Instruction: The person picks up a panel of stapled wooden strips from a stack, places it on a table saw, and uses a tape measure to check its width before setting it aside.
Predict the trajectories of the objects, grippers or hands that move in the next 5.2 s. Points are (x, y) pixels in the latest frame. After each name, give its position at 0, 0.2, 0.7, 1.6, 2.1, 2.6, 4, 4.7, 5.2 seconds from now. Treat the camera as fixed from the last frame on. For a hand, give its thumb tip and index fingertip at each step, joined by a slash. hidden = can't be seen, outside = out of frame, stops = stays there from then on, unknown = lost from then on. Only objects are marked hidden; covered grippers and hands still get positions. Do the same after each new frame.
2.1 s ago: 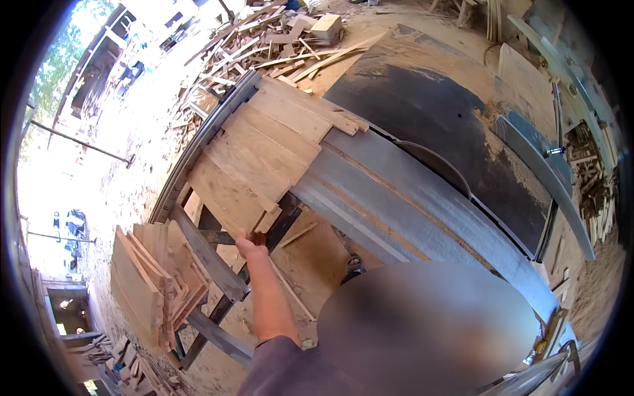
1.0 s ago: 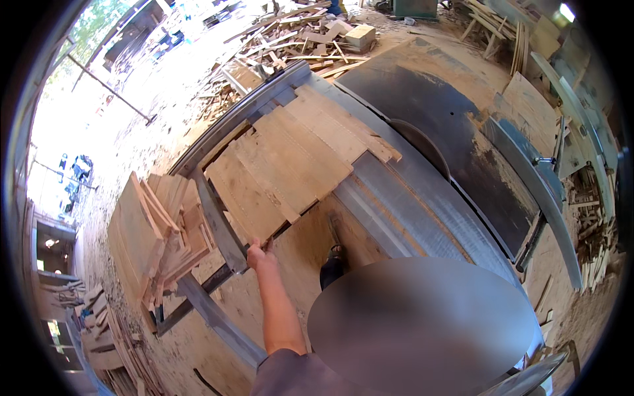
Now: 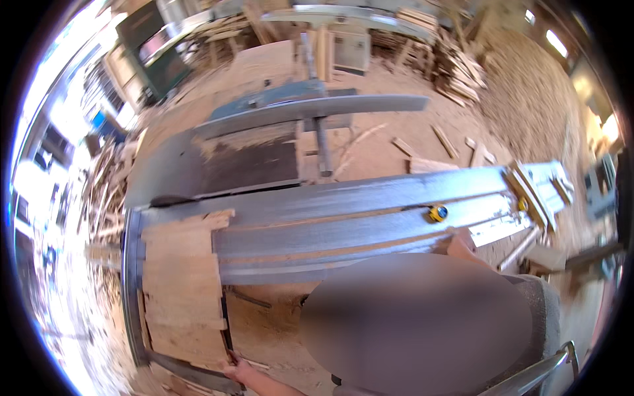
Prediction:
panel of joined wooden strips: (182, 287) (179, 279) (200, 269) (243, 272) (234, 208) (222, 183) (216, 192) (214, 192) (218, 186)
metal sliding saw table with outrigger frame: (332, 226) (337, 230) (358, 227) (333, 235) (333, 235) (333, 235) (333, 235) (322, 228) (323, 229)
left hand: (218, 363)/(223, 358) (208, 357)/(213, 353) (224, 336)/(231, 334) (295, 362)/(306, 361) (274, 276)/(276, 278) (270, 241)/(239, 251) (266, 236)/(234, 242) stops
right hand: (462, 235)/(464, 235) (463, 243)/(464, 250) (468, 245)/(469, 259) (277, 273)/(273, 271) (286, 202)/(285, 200) (262, 178)/(263, 177) (269, 141)/(266, 140) stops

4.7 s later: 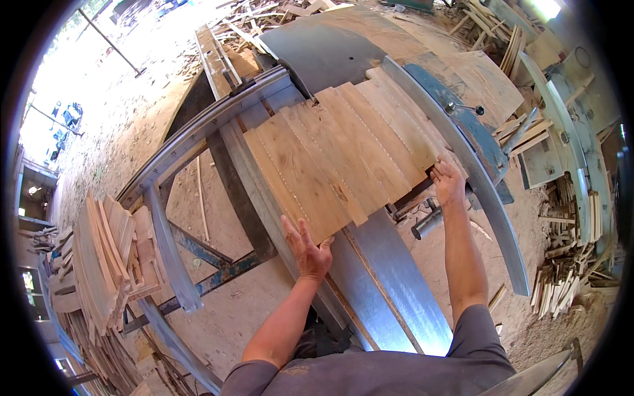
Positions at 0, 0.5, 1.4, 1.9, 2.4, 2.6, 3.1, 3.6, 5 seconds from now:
panel of joined wooden strips: (342, 150) (351, 149) (352, 149) (350, 150) (354, 150) (355, 147) (356, 145) (379, 122) (379, 122)
metal sliding saw table with outrigger frame: (371, 272) (372, 273) (374, 269) (374, 265) (374, 267) (373, 264) (377, 268) (375, 259) (366, 249)
left hand: (329, 238)/(300, 217) (326, 236)/(300, 215) (324, 233)/(298, 214) (326, 231)/(299, 213) (326, 229)/(296, 212) (326, 228)/(295, 212) (327, 224)/(294, 210) (325, 222)/(292, 209) (280, 170)/(280, 159)
right hand: (442, 163)/(438, 156) (443, 161)/(437, 154) (436, 161)/(432, 148) (438, 162)/(436, 148) (438, 161)/(435, 144) (438, 159)/(434, 142) (441, 153)/(434, 136) (467, 200)/(463, 188) (311, 242)/(320, 232)

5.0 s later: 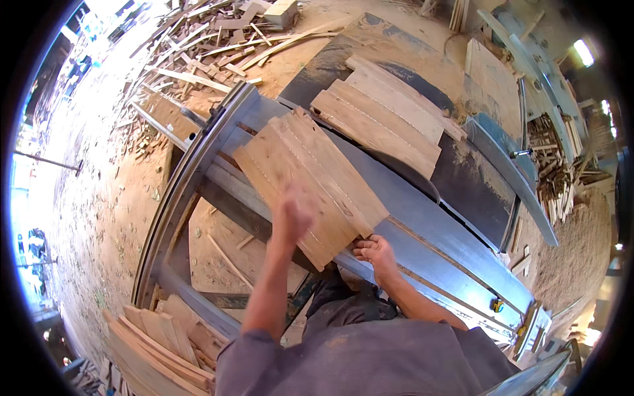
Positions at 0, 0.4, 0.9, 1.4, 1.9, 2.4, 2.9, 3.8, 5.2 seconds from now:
panel of joined wooden strips: (386, 114) (384, 117) (387, 117) (381, 116) (377, 113) (344, 88) (274, 92) (149, 358) (147, 361)
narrow wooden panel offcut: (312, 186) (317, 196) (308, 196) (304, 195) (304, 197) (308, 187) (322, 186) stops
metal sliding saw table with outrigger frame: (416, 228) (416, 228) (416, 228) (416, 228) (416, 228) (416, 228) (416, 228) (416, 228) (392, 203)
left hand: (313, 197)/(308, 186) (304, 109)/(321, 93) (308, 112)/(332, 86) (302, 106)/(324, 85) (299, 106)/(321, 80) (261, 79)/(287, 47) (197, 135)/(208, 87) outside outside/(291, 395)
right hand: (364, 250)/(364, 238) (361, 250)/(365, 244) (361, 252)/(364, 247) (360, 255)/(362, 249) (360, 255)/(362, 249) (346, 253)/(346, 251) (250, 127)/(251, 125) (337, 378)/(330, 358) (320, 256)/(313, 253)

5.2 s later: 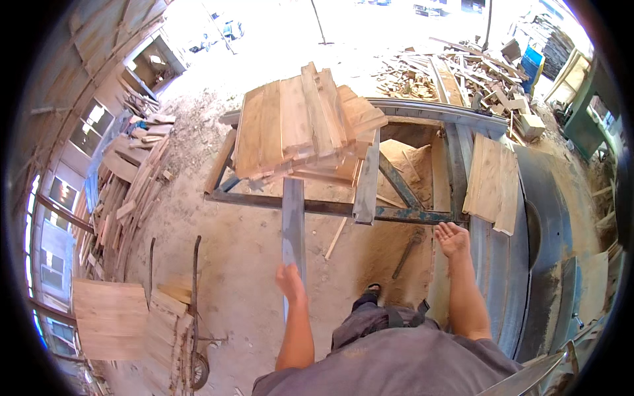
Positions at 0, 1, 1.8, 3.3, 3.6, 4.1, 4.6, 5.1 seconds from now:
narrow wooden panel offcut: (492, 183) (492, 177) (466, 268) hidden hidden hidden hidden hidden
metal sliding saw table with outrigger frame: (490, 272) (483, 290) (480, 315) (442, 386) outside outside (466, 377) (483, 349)
left hand: (290, 267)/(286, 264) (280, 292)/(262, 270) (289, 292)/(272, 271) outside/(409, 388) outside outside/(388, 390) (310, 308)/(293, 298) (327, 328)/(301, 306)
right hand: (452, 223)/(446, 221) (487, 217)/(502, 210) (450, 321)/(469, 302) unknown

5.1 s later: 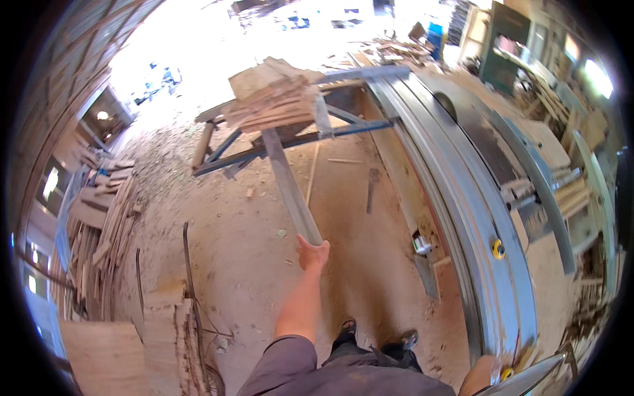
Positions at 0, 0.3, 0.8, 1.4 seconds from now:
metal sliding saw table with outrigger frame: (466, 203) (454, 190) (451, 218) (451, 218)
left hand: (323, 245)/(292, 238) (320, 264)/(294, 259) outside outside
right hand: (495, 349)/(492, 354) (491, 335)/(490, 339) (459, 313)/(462, 310) (394, 328)/(399, 324)

